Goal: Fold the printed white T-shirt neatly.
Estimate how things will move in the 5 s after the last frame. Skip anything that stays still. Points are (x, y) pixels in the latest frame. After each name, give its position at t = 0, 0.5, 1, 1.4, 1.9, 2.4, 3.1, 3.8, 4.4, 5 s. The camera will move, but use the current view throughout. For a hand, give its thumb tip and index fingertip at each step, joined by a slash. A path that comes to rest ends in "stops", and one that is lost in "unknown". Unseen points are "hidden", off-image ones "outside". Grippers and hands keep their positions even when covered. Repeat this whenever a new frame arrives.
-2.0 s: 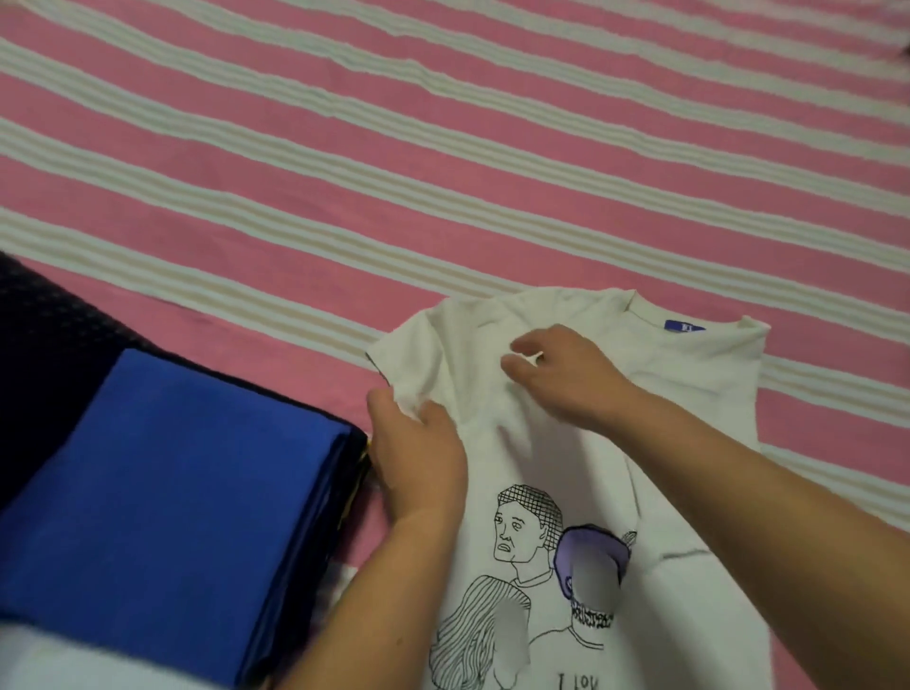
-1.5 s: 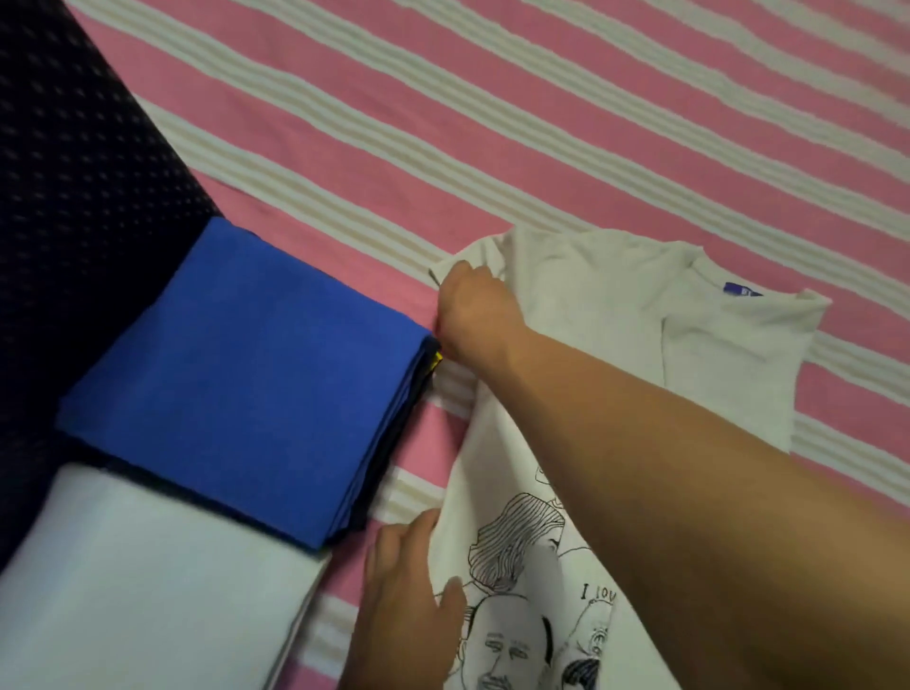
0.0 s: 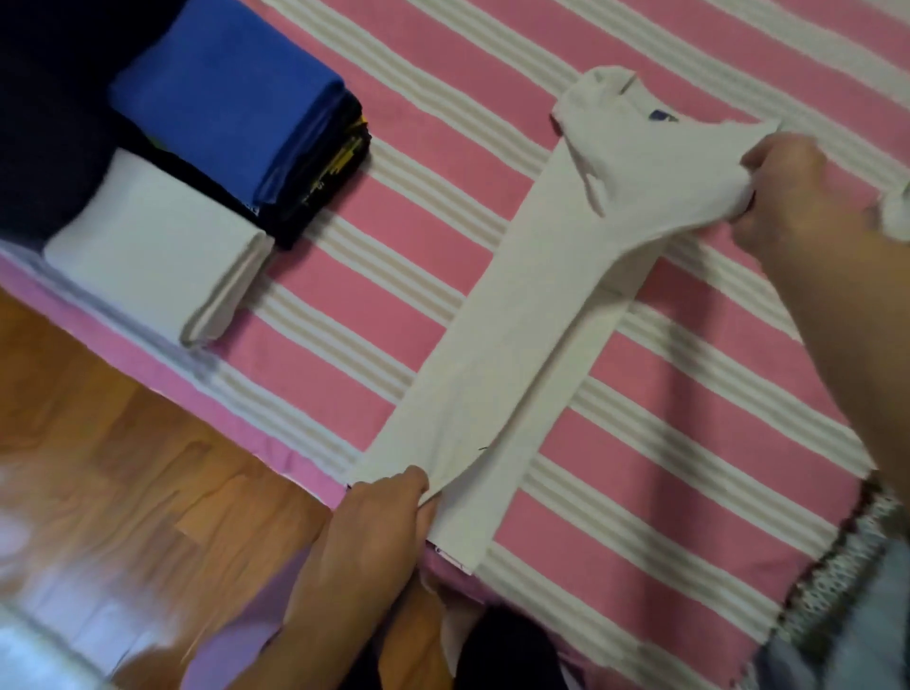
printed white T-shirt: (547, 306) (545, 301) (539, 320) (536, 325) (529, 337) (529, 336) (543, 331) (561, 293) (561, 305) (553, 297)
left hand: (429, 488)/(420, 498) (480, 549)/(479, 550) (433, 547)/(431, 529) (355, 510)/(371, 490) (336, 506)/(363, 491) (332, 512)/(353, 494) (559, 244)/(568, 236) (636, 138)/(646, 102) (624, 231)/(638, 204) (616, 338)/(631, 301)

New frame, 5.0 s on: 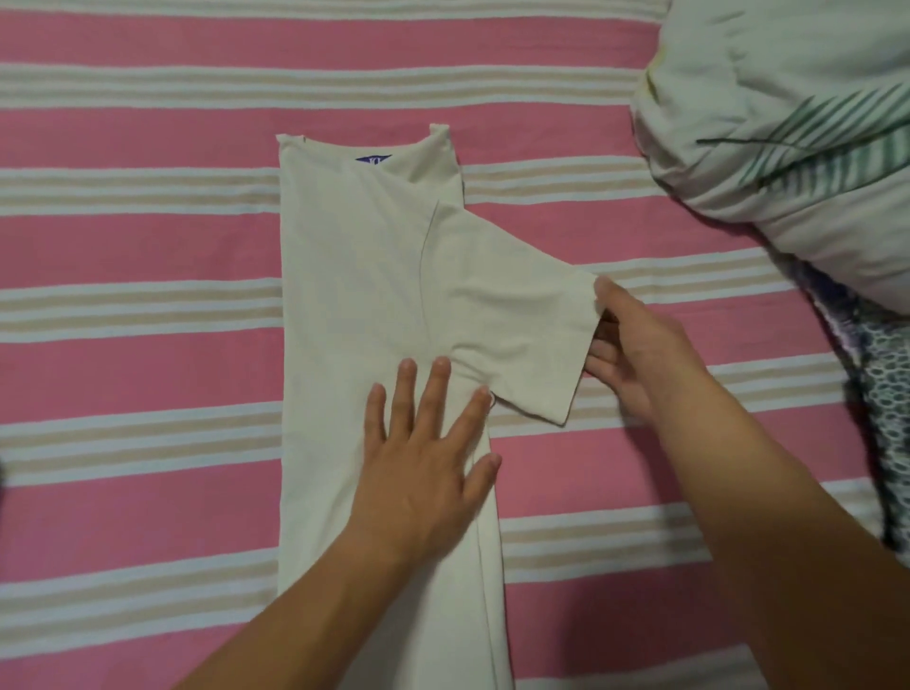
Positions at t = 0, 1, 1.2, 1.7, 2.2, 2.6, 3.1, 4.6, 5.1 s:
printed white T-shirt: (391, 441) (432, 510) (405, 527) (393, 485) (379, 476) (377, 474) (392, 483) (374, 526) (389, 565)
left hand: (495, 451)/(480, 386) (423, 390)/(426, 423) (392, 433)/(398, 455) (310, 288)/(297, 291) (327, 284)/(319, 288) (298, 263)/(274, 266) (361, 424)/(356, 430) (246, 443)/(272, 411) (297, 466)/(294, 441)
right hand: (585, 291)/(575, 303) (399, 157)/(411, 187) (425, 205)/(433, 225) (430, 221)/(427, 219) (374, 299)/(394, 265) (439, 433)/(452, 410) (475, 421)/(478, 424) (468, 436)/(441, 417) (480, 409)/(489, 395)

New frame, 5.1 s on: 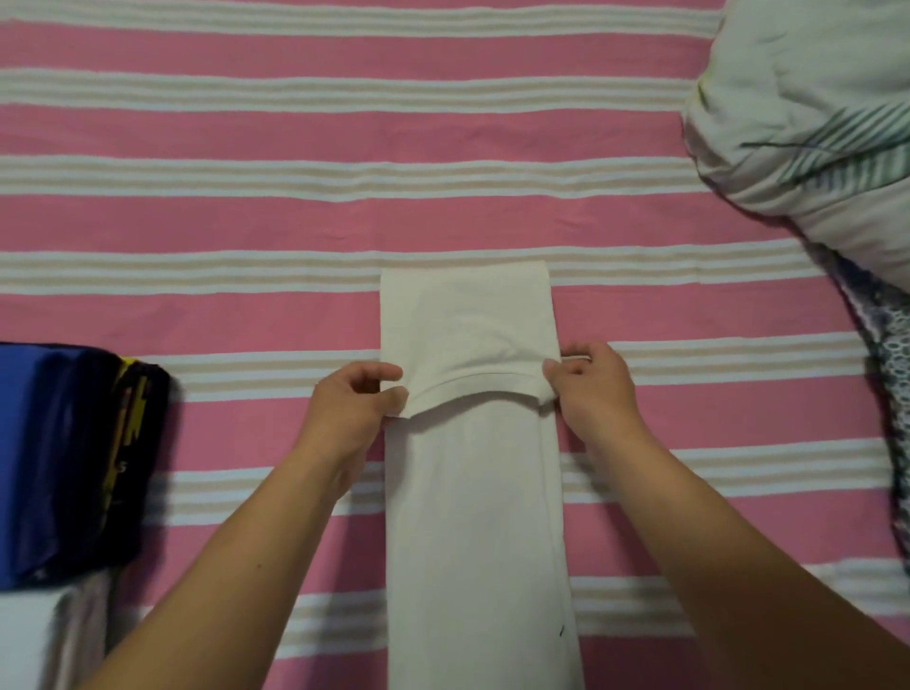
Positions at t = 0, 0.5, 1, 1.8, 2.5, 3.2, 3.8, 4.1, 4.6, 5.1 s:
printed white T-shirt: (475, 477) (475, 474) (479, 501) (474, 491) (486, 572) (483, 553) (488, 626) (487, 646) (487, 627) (490, 662)
left hand: (404, 397)/(402, 378) (456, 338)/(449, 293) (481, 489)/(471, 427) outside (424, 669)/(425, 653) outside outside outside outside outside
right hand: (548, 361)/(555, 351) (494, 333)/(486, 285) (487, 464)/(490, 403) outside (560, 631)/(549, 603) outside outside outside/(568, 677) outside outside

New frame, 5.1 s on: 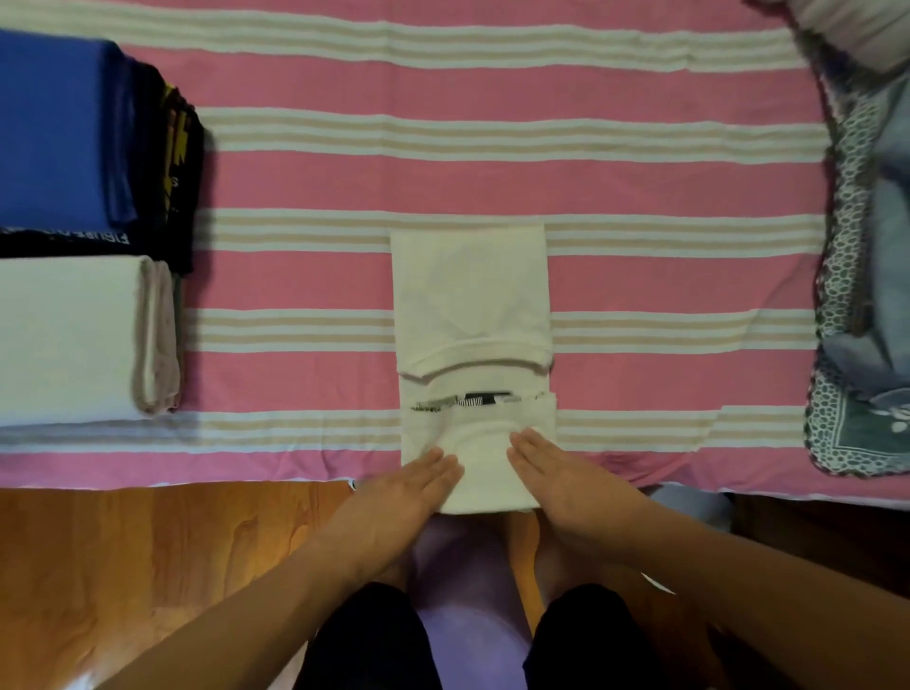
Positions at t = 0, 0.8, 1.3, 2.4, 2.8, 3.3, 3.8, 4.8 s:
printed white T-shirt: (473, 370) (475, 330) (478, 325) (477, 316) (471, 330) (472, 354) (20, 400) (102, 326)
left hand: (423, 503)/(459, 476) (395, 272)/(385, 251) (476, 326)/(455, 273) (482, 335)/(459, 274) (412, 335)/(385, 308) (419, 357)/(423, 341) outside (53, 325)/(33, 274)
right hand: (553, 505)/(520, 455) (538, 270)/(544, 245) (528, 305)/(557, 268) (489, 323)/(506, 274) (521, 313)/(560, 278) (525, 348)/(507, 341) (6, 363)/(19, 347) (78, 349)/(80, 282)

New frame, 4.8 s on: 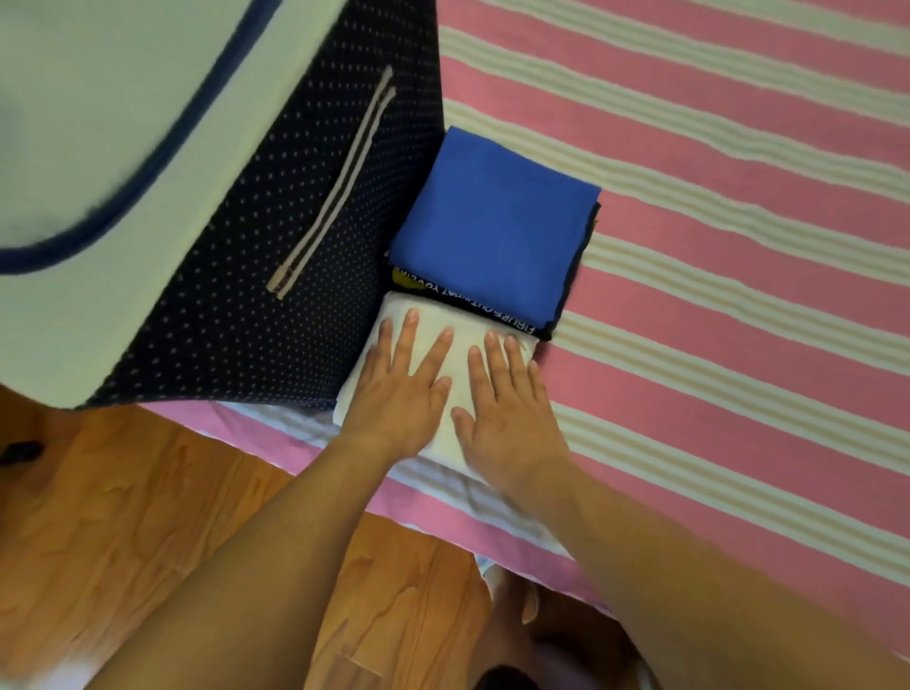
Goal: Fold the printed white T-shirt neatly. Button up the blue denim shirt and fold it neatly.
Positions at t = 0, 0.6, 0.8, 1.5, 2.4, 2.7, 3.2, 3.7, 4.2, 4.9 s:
printed white T-shirt: (448, 377) (412, 369) stops
blue denim shirt: outside outside outside outside outside outside (768, 491) (796, 505) (846, 600) (799, 528)
left hand: (441, 373)/(439, 325) outside/(902, 597) outside outside (605, 117)/(446, 156) outside/(795, 479) (800, 423)/(781, 420) (821, 471)/(790, 430) (798, 553)/(856, 542) (784, 459)/(811, 436)
right hand: (461, 404)/(478, 348) outside outside outside outside outside (905, 424)/outside outside outside outside

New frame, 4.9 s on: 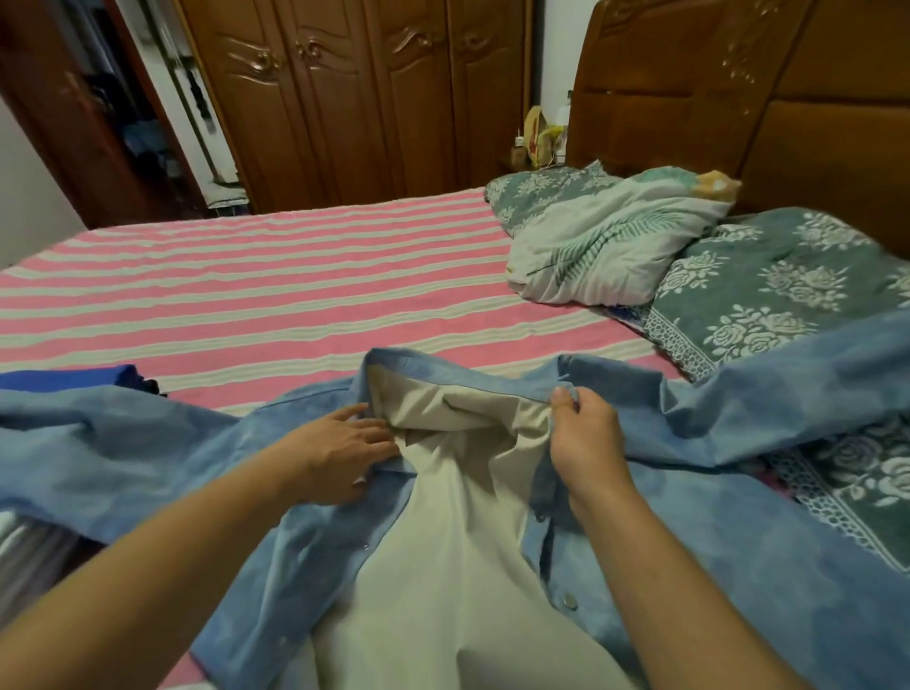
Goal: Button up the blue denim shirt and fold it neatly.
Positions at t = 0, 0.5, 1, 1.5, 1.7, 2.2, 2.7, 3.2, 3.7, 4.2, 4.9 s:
blue denim shirt: (476, 555) (463, 560) (430, 617) (407, 624) (404, 614) (400, 614) (401, 615) (392, 617) (390, 621) (434, 610) (425, 523)
left hand: (371, 481)/(396, 455) (371, 392)/(372, 381) (395, 626)/(393, 586) (370, 503)/(366, 540) (388, 504)/(391, 531) (379, 518)/(385, 540) (385, 519)/(390, 539) (382, 519)/(386, 537) (377, 520)/(385, 537) (373, 566)/(398, 552) (338, 386)/(310, 390)
right hand: (563, 386)/(560, 416) (556, 391)/(557, 426) (445, 511)/(451, 529) (439, 482)/(440, 485) (384, 523)/(384, 513) (386, 529)/(385, 510) (401, 524)/(396, 503) (397, 524)/(392, 504) (391, 536)/(385, 516) (487, 410)/(488, 436) (488, 303)/(455, 275)

